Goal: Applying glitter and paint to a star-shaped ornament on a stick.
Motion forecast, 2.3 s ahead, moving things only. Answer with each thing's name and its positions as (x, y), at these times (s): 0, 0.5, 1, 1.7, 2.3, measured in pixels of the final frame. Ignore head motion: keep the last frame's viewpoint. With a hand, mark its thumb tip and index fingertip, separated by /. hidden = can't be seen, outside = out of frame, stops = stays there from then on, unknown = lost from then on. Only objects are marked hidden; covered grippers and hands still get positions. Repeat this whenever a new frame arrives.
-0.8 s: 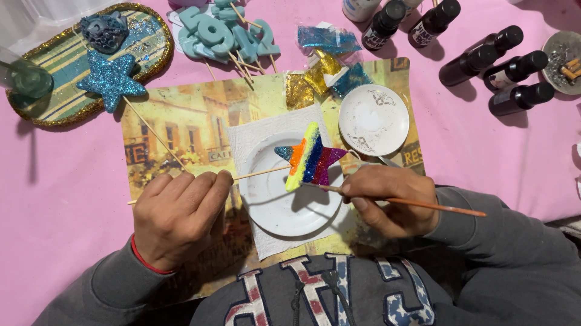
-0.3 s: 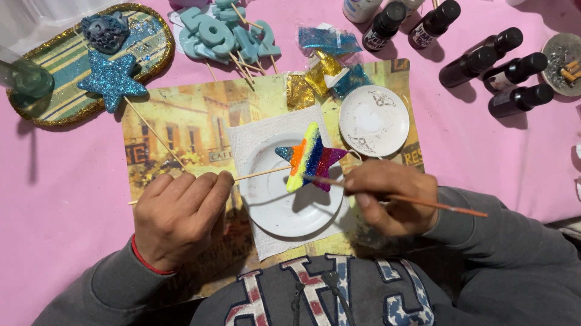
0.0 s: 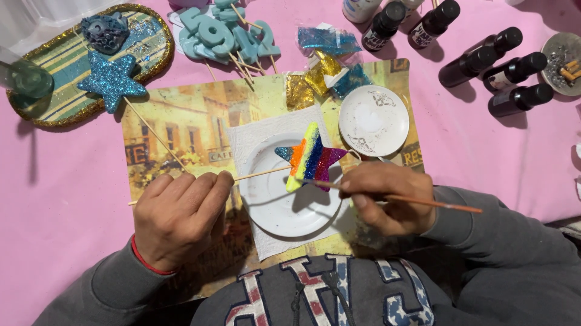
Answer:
orange-handled paintbrush: (394, 197) (399, 209) (402, 196) stops
right hand: (356, 201)/(348, 190) (356, 209)/(348, 199) (364, 199)/(357, 185) stops

